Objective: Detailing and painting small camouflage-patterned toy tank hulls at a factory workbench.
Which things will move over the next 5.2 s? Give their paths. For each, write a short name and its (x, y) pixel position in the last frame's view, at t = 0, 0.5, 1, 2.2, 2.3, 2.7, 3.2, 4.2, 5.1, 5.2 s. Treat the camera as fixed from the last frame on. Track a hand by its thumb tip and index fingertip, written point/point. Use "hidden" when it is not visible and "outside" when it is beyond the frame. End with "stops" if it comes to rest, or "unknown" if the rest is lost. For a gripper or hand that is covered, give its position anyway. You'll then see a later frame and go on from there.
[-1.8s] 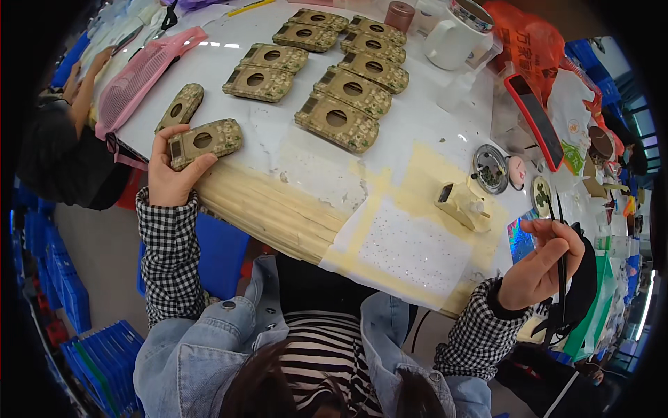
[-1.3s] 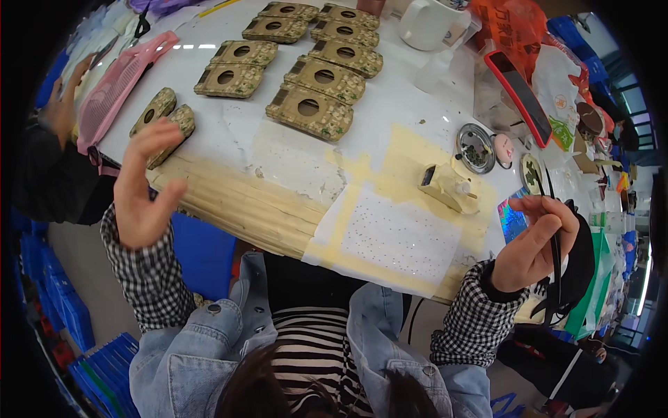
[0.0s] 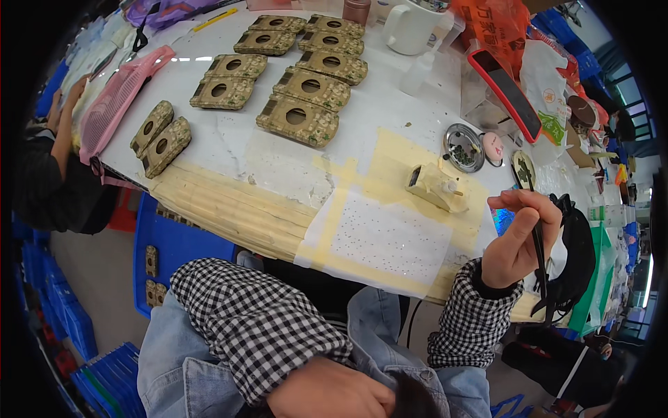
camouflage toy tank hull: (297, 120) (297, 120) (276, 145) (410, 146) (413, 153) (416, 164) (418, 164) (407, 138) stops
black tweezers: (538, 238) (527, 244) (531, 241) (533, 247) (521, 243) (497, 228) (495, 225) (490, 220) (432, 258) (428, 257)
thin wooden toothpick: (457, 193) (457, 193) (457, 193) (495, 188) (486, 194) (452, 182) (448, 183) (462, 187) stops
left hand: outside (275, 140)/(280, 114) (263, 169)/(264, 114) (391, 100)/(413, 108) (396, 104)/(419, 113) (406, 113)/(425, 121) (407, 113)/(425, 121) (384, 93)/(403, 100) (389, 90)/(407, 103) unknown
right hand: (531, 208)/(524, 195) (531, 205)/(520, 190) (537, 203)/(519, 187) (501, 204)/(517, 195) (491, 203)/(509, 193) (468, 191)/(478, 186) (464, 191)/(474, 185) (473, 189)/(485, 178) (400, 254)/(405, 249) (396, 253)/(401, 249)

